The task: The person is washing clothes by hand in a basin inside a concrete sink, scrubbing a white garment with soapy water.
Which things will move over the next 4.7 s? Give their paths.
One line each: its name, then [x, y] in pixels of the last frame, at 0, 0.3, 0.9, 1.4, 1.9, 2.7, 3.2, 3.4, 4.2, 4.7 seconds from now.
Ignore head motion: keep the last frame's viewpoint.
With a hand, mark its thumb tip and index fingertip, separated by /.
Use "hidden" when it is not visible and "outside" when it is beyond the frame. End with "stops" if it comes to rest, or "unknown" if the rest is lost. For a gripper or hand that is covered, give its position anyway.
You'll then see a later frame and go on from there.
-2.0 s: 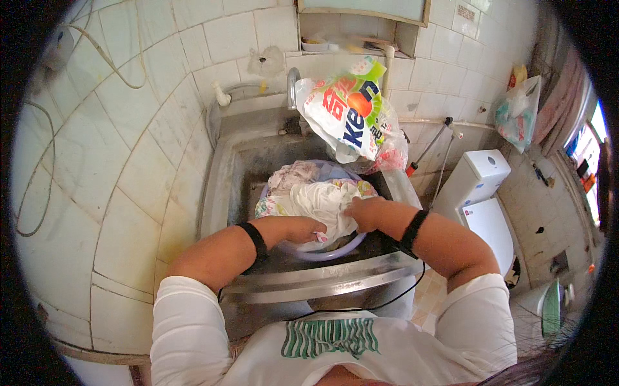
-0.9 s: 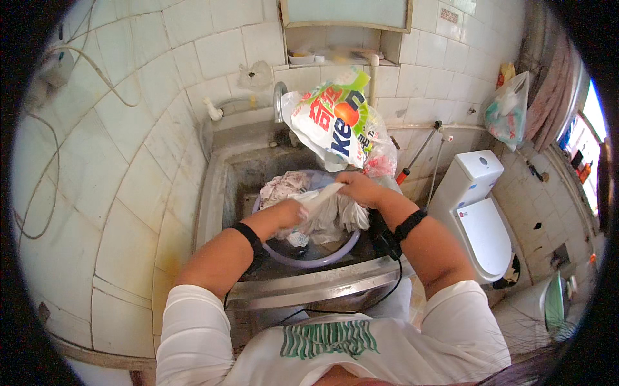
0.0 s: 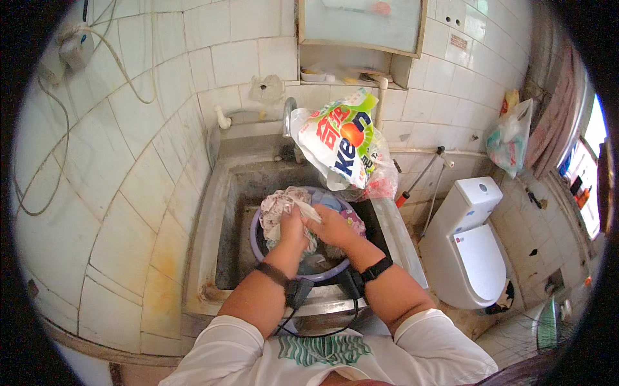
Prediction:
white printed garment: [309, 230] [315, 230] [310, 232] [313, 227] [323, 227] [307, 235] [309, 233] [322, 237] [312, 238] [321, 240]
left hand: [297, 204]/[300, 203] [315, 204]/[323, 210] [298, 202]/[307, 209] [284, 193]/[305, 193] [322, 206]/[326, 208] [297, 207]/[311, 211] [307, 210]/[319, 212] [317, 211]/[328, 216] [312, 209]/[324, 212] [317, 211]/[328, 219]
right hand: [307, 216]/[313, 216] [323, 207]/[328, 209] [310, 214]/[314, 214] [307, 219]/[312, 210] [330, 195]/[331, 189] [299, 221]/[307, 221] [303, 221]/[309, 222] [319, 205]/[323, 213] [310, 213]/[317, 215] [319, 207]/[321, 211]

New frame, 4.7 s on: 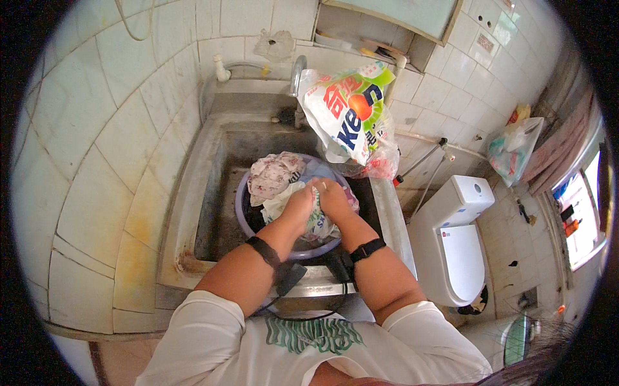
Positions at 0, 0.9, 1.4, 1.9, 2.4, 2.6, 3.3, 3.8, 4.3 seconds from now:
white printed garment: [311, 214] [316, 211] [312, 213] [314, 207] [304, 196] [304, 190] [301, 206] stops
left hand: [311, 183]/[321, 192] [321, 181]/[335, 191] [314, 186]/[325, 196] [314, 184]/[313, 182] [296, 166]/[294, 158] [287, 168]/[285, 154] [295, 242]/[298, 240] [312, 216]/[308, 211] [291, 170]/[284, 175]
right hand: [314, 178]/[315, 183] [321, 176]/[323, 179] [315, 179]/[317, 183] [325, 182]/[326, 178] [313, 201]/[310, 191] [330, 177]/[326, 163] [319, 189]/[316, 186] [317, 190]/[315, 189] [304, 192]/[306, 184]

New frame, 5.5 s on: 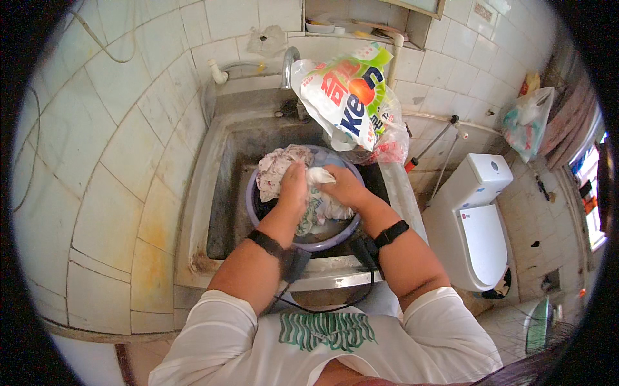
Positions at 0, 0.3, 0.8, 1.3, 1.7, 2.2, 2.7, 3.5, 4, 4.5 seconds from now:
white printed garment: [316, 201] [327, 187] [319, 196] [319, 196] [324, 191] [326, 194] [316, 199] [321, 201] [312, 201] [324, 196]
left hand: [294, 158]/[305, 165] [323, 170]/[333, 199] [301, 157]/[312, 184] [307, 166]/[311, 180] [319, 174]/[318, 192] [314, 159]/[332, 170] [304, 167]/[317, 171] [322, 173]/[332, 180] [324, 175]/[329, 179] [323, 170]/[326, 172]
right hand: [316, 185]/[319, 174] [334, 166]/[332, 160] [329, 180]/[327, 172] [326, 220]/[323, 214] [323, 231]/[316, 222] [331, 162]/[325, 162] [306, 179]/[313, 174] [319, 171]/[326, 173] [309, 182]/[315, 181] [332, 162]/[330, 163]

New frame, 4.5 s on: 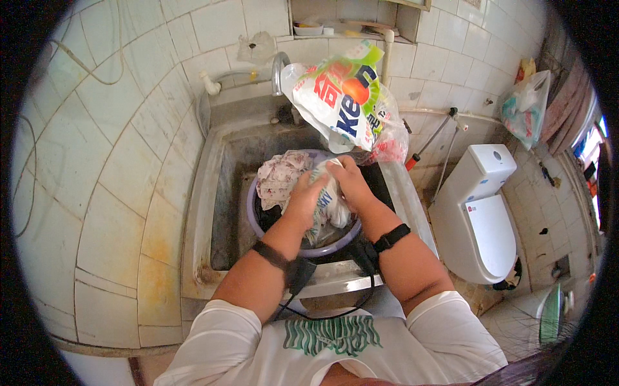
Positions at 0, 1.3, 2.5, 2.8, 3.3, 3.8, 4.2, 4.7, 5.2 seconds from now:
white printed garment: [326, 201] [323, 204] [319, 212] [326, 207] [310, 194] [302, 181] [310, 201] [306, 206] [309, 214]
left hand: [322, 175]/[326, 176] [305, 167]/[323, 174] [312, 170]/[327, 178] [329, 174]/[335, 175] [287, 157]/[284, 150] [251, 138]/[245, 123] [292, 180]/[300, 171] [314, 239]/[321, 227] [300, 213]/[311, 203]
right hand: [331, 166]/[329, 166] [321, 173]/[325, 169] [308, 179]/[313, 178] [331, 163]/[332, 170] [328, 197]/[327, 184] [359, 154]/[353, 142] [342, 177]/[336, 170] [331, 232]/[328, 226] [333, 225]/[330, 217]

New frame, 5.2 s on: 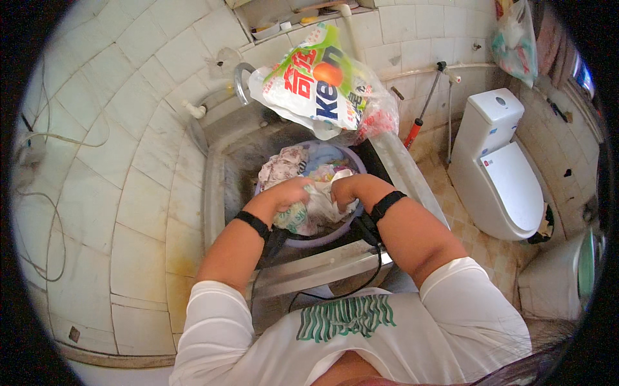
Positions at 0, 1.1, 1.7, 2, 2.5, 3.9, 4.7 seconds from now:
white printed garment: [314, 206] [321, 192] [321, 194] [325, 193] [324, 193] [323, 190] [309, 189]
left hand: [304, 206]/[314, 195] [305, 172]/[315, 167] [305, 168]/[319, 166] [306, 171]/[322, 165] [307, 165]/[325, 165] [310, 167]/[326, 163] [271, 170]/[263, 166]
right hand: [340, 211]/[337, 204] [308, 171]/[316, 167] [307, 173]/[311, 170] [309, 167]/[316, 167] [312, 166]/[318, 167] [312, 162]/[321, 163] [328, 184]/[329, 173]

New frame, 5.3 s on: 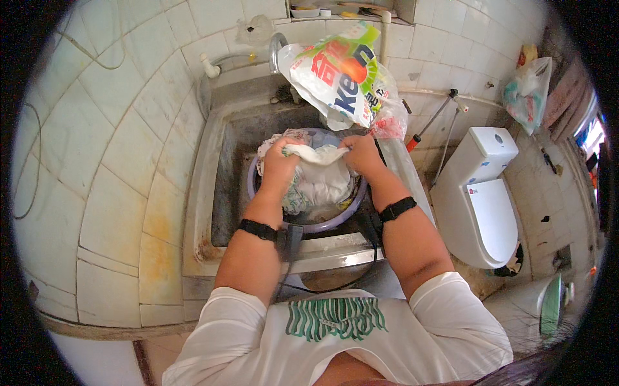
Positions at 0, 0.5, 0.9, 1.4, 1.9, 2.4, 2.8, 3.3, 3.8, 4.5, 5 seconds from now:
left hand: [298, 155]/[298, 142] [315, 199]/[306, 194] [314, 212]/[307, 210] [310, 150]/[312, 148] [294, 151]/[297, 153] [308, 155]/[322, 155] [315, 152]/[329, 152] [319, 151]/[331, 153] [316, 150]/[328, 151] [309, 150]/[323, 152] [310, 151]/[327, 153]
right hand: [348, 152]/[340, 147] [337, 204]/[327, 201] [336, 215]/[330, 210] [325, 172]/[325, 168] [302, 168]/[307, 160] [304, 170]/[313, 174] [314, 154]/[320, 160] [317, 148]/[322, 149] [314, 154]/[318, 152] [309, 161]/[311, 157] [304, 165]/[305, 163]

